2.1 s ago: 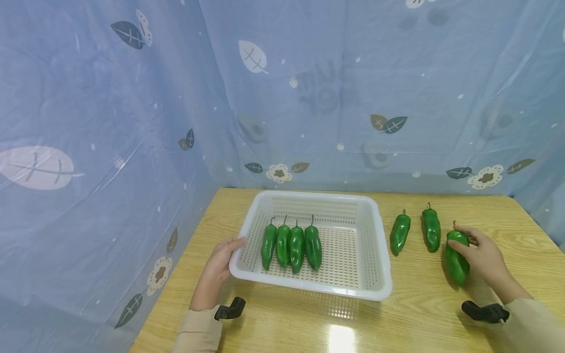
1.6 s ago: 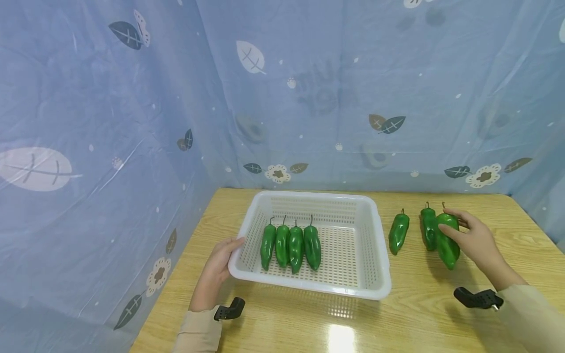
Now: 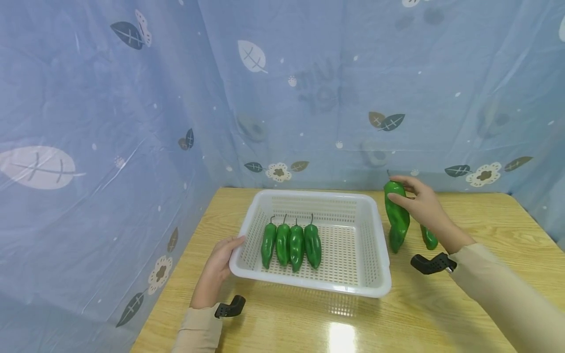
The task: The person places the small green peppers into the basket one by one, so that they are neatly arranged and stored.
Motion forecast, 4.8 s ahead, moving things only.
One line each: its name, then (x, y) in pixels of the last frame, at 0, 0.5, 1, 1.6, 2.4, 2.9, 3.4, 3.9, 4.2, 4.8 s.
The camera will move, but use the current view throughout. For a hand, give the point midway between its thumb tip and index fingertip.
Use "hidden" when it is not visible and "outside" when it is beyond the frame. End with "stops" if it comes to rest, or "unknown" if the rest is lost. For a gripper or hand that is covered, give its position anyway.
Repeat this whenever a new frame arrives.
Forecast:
green pepper: (396, 208) (376, 208) (357, 212) (341, 215) (330, 223) (328, 227) (326, 234) (326, 238) (326, 243) (325, 247)
right hand: (393, 185) (371, 186) (351, 191) (337, 196) (325, 205) (323, 209) (321, 216) (319, 222) (319, 227) (319, 230)

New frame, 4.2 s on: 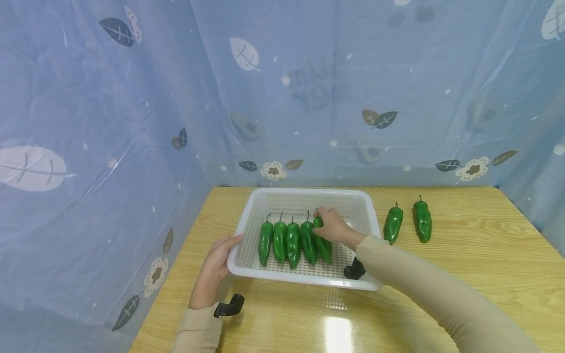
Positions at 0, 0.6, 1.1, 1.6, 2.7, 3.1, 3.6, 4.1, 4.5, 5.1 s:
right hand: (315, 224) (316, 227) (315, 227) (319, 222) (347, 193) (366, 185) (398, 185) (424, 194) (429, 202) (426, 205)

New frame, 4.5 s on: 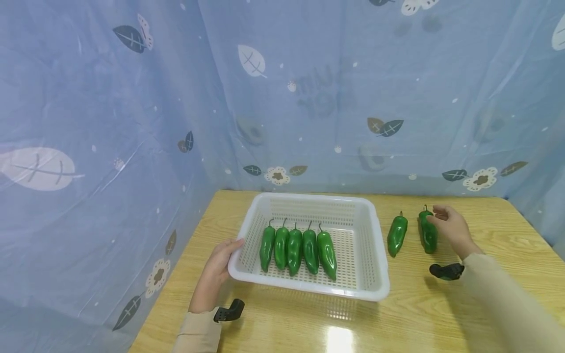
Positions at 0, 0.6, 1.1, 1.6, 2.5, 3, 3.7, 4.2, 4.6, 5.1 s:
green pepper: (428, 231) (428, 231) (427, 233) (426, 232) (431, 233) (428, 226) (412, 213) (398, 207) (386, 205) (366, 206)
right hand: (435, 210) (432, 214) (424, 213) (423, 215) (428, 215) (425, 207) (410, 195) (395, 189) (382, 188) (363, 188)

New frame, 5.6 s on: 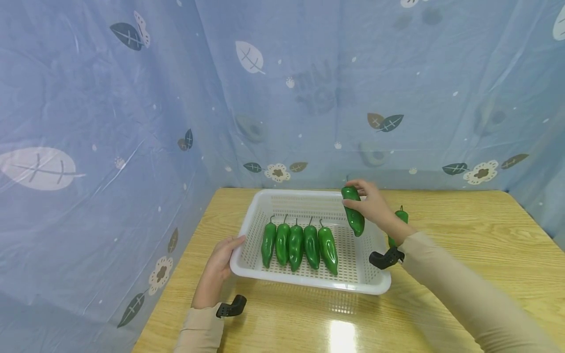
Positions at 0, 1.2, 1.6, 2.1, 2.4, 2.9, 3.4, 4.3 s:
green pepper: (353, 210) (341, 235) (343, 245) (344, 247) (346, 250) stops
right hand: (347, 193) (331, 221) (333, 232) (335, 233) (338, 234) (340, 235) (338, 235) (342, 215)

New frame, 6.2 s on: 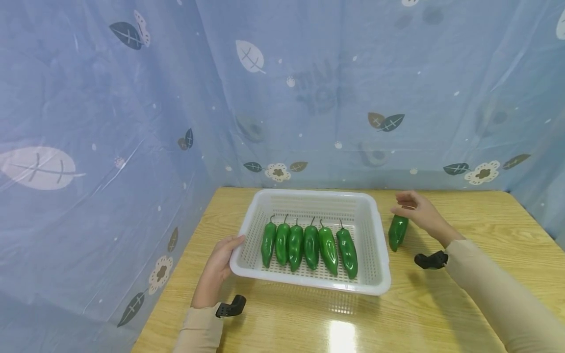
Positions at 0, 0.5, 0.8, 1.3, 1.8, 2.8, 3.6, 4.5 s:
green pepper: (397, 231) (397, 231) (399, 230) (398, 229) (398, 229) (399, 230) (401, 218) (379, 210)
right hand: (398, 202) (404, 209) (404, 212) (400, 213) (397, 215) (398, 216) (399, 202) (374, 193)

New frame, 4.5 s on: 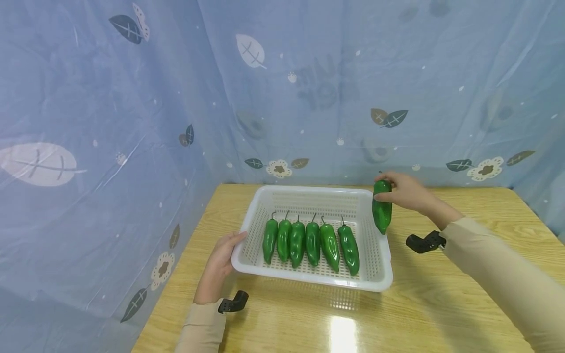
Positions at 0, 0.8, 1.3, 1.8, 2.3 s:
green pepper: (382, 206) (361, 220) (360, 233) (361, 240) (357, 249)
right hand: (376, 189) (352, 205) (351, 217) (355, 227) (355, 230)

